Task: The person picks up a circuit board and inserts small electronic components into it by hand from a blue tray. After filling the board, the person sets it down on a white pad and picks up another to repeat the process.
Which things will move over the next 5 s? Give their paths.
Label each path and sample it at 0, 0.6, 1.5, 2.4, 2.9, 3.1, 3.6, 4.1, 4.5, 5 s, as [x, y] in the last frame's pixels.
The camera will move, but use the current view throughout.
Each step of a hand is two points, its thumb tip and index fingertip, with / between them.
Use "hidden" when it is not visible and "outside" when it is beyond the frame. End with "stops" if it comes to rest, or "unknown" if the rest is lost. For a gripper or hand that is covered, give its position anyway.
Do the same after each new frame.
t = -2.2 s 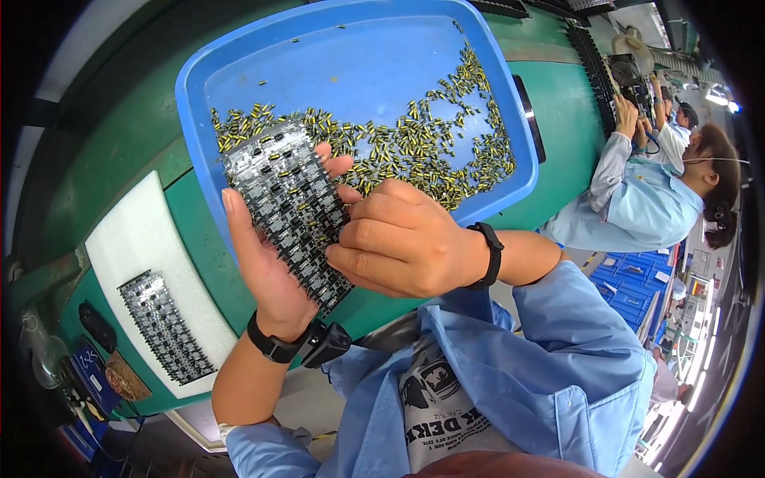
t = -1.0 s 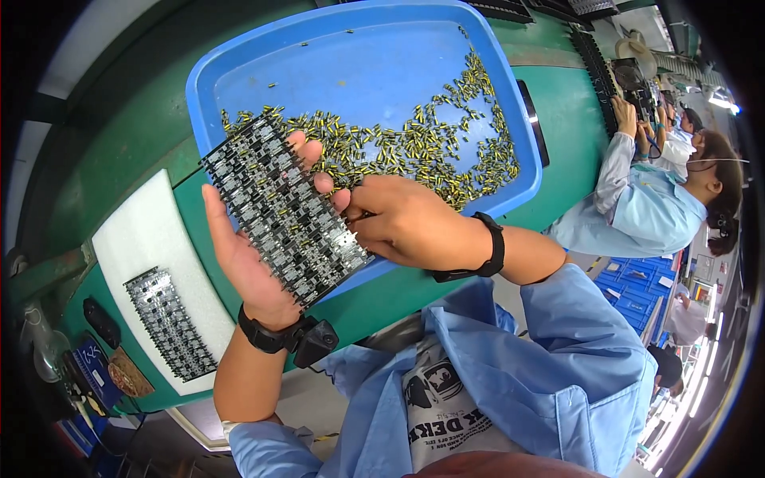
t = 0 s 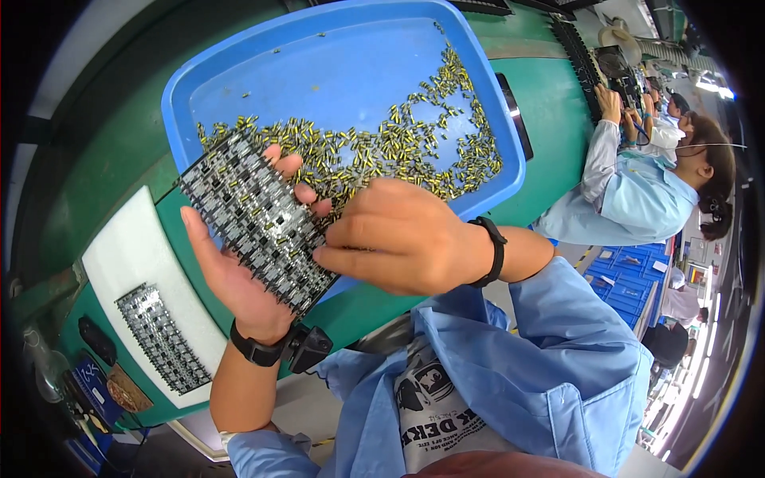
black circuit board panel: [259, 223] [265, 222] [262, 225] [242, 218] [258, 209] [264, 210] [265, 211] [262, 214] stops
small yellow-black component: hidden hidden hidden [330, 216] [334, 219] [335, 225] [331, 254] [323, 274] [322, 273] hidden
left hand: [182, 208]/[268, 152] [195, 206]/[282, 150] [195, 201]/[279, 152] [165, 213]/[243, 143] [184, 199]/[256, 141] [192, 197]/[262, 142] [195, 198]/[273, 145] [192, 200]/[270, 147] [189, 202]/[269, 147] [187, 204]/[270, 148]
right hand: [348, 261]/[330, 251] [350, 272]/[326, 262] [340, 277]/[314, 270] [343, 222]/[335, 212] [345, 223]/[336, 210] [344, 228]/[331, 199] [345, 256]/[329, 229] [334, 272]/[327, 260] [333, 270]/[325, 259] [335, 274]/[320, 269]

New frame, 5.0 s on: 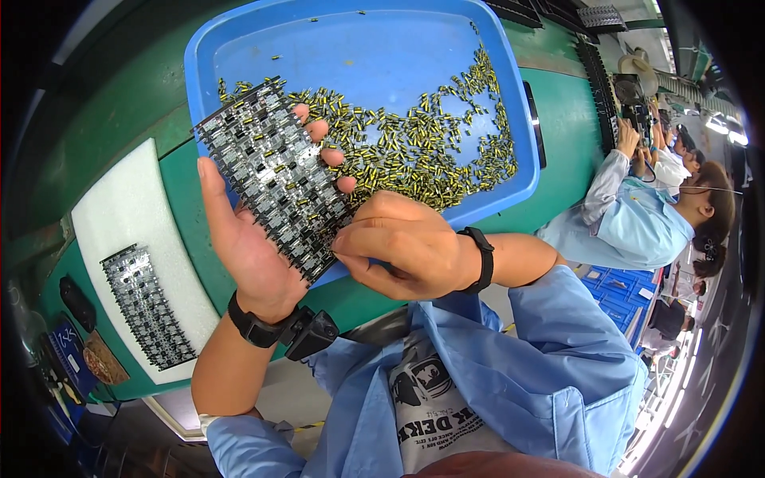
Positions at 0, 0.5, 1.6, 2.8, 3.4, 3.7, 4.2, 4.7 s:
black circuit board panel: [275, 179] [275, 181] [276, 182] [420, 275] [343, 237] [336, 225] [329, 214] [333, 217]
left hand: [197, 157]/[298, 110] [198, 158]/[297, 113] [208, 152]/[294, 109] [325, 177]/[426, 216] [266, 172]/[351, 126] [262, 173]/[325, 116] [254, 170]/[309, 114] [258, 171]/[310, 116]
right hand: [346, 253]/[336, 245] [348, 257]/[335, 250] [347, 260]/[328, 245] [432, 202]/[441, 201] [347, 200]/[350, 202] [359, 174]/[360, 173] [378, 138]/[369, 126] [387, 141]/[381, 132]

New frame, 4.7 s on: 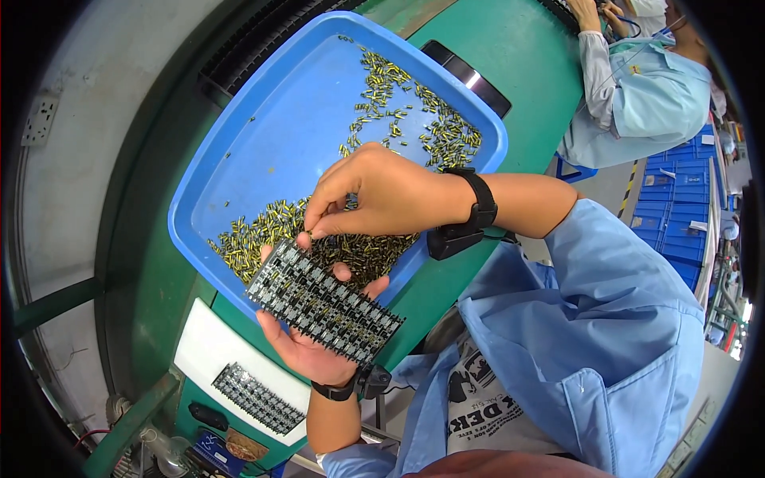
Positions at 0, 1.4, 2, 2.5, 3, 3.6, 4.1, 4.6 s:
black circuit board panel: [323, 304] [349, 299] [348, 299] [348, 300] [349, 302] [324, 300] [324, 299] [328, 294]
small yellow-black component: [308, 233] [301, 250] hidden hidden hidden hidden hidden hidden
small yellow-black component: hidden hidden hidden hidden hidden hidden [319, 229] [306, 219]
left hand: [256, 308]/[266, 246] [279, 295]/[335, 242] [278, 296]/[334, 243] [278, 296]/[335, 242] [277, 291]/[328, 235] [256, 291]/[271, 232] [259, 290]/[276, 232] [259, 288]/[283, 232]
right hand: [321, 232]/[313, 229] [319, 250]/[307, 246] [322, 251]/[308, 248] [323, 249]/[309, 247] [338, 246]/[313, 249] [351, 236]/[339, 231] [340, 238]/[331, 234] [315, 216]/[303, 214]

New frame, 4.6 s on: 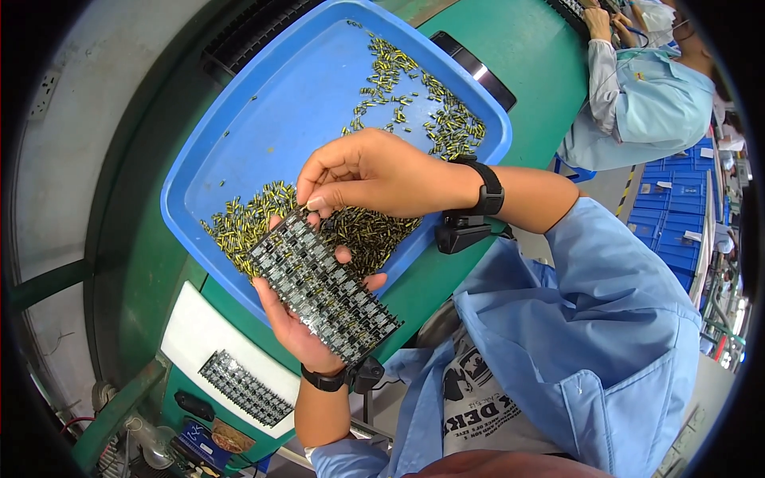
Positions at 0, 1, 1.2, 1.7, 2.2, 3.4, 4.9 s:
black circuit board panel: [323, 287] [339, 289] [341, 289] [335, 290] [315, 287] [330, 281] [338, 274]
left hand: [252, 278]/[279, 221] [265, 278]/[323, 222] [268, 275]/[324, 223] [262, 276]/[314, 223] [243, 276]/[290, 215] [261, 276]/[316, 227] [268, 271]/[302, 222]
right hand: [314, 205]/[302, 203] [322, 245]/[311, 242] [335, 246]/[309, 245] [342, 245]/[315, 247] [361, 253]/[357, 246] [324, 246]/[318, 242] [354, 259]/[333, 241]

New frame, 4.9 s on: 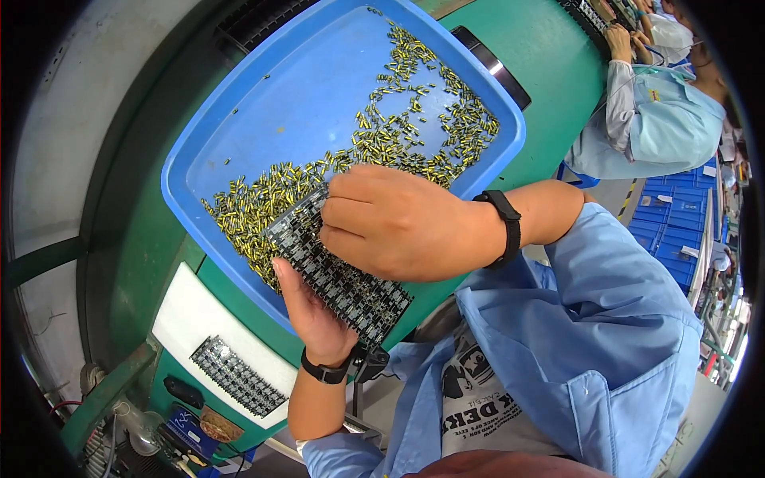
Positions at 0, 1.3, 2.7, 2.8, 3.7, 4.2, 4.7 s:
black circuit board panel: [341, 268] [342, 265] [336, 274] [336, 275] [313, 277] stops
left hand: [269, 261]/[306, 212] [275, 261]/[317, 214] [266, 254]/[310, 210] [264, 256]/[307, 213] [242, 262]/[297, 201] [243, 263]/[299, 203] [234, 266]/[297, 200]
right hand: [360, 255]/[340, 236] [362, 259]/[350, 240] [343, 257]/[315, 248] [342, 256]/[316, 249] [360, 248]/[356, 239] [366, 252]/[361, 239] [351, 229]/[356, 220]

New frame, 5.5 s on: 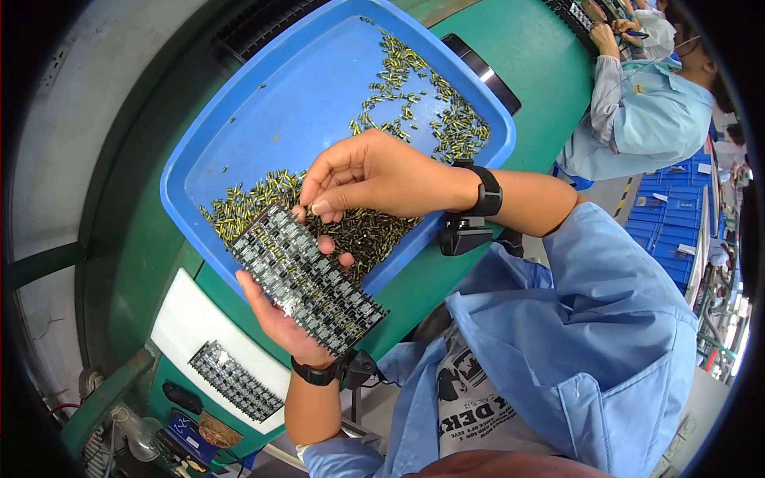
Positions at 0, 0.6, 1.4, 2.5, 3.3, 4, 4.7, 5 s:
black circuit board panel: [307, 281] [312, 279] [321, 273] [311, 281] [309, 281] [309, 278] [314, 272] [320, 271]
small yellow-black component: [310, 210] [308, 215] [309, 265] hidden hidden hidden hidden hidden
left hand: [234, 272]/[286, 217] [239, 271]/[297, 222] [253, 269]/[298, 221] [239, 267]/[289, 209] [244, 263]/[286, 207] [236, 267]/[283, 209] [242, 264]/[297, 211] [251, 264]/[311, 216]
right hand: [318, 210]/[310, 211] [316, 214]/[311, 213] [323, 266]/[312, 258] [324, 236]/[313, 217] [355, 243]/[350, 234] [327, 214]/[311, 207] [319, 204]/[312, 202] [322, 221]/[318, 219]

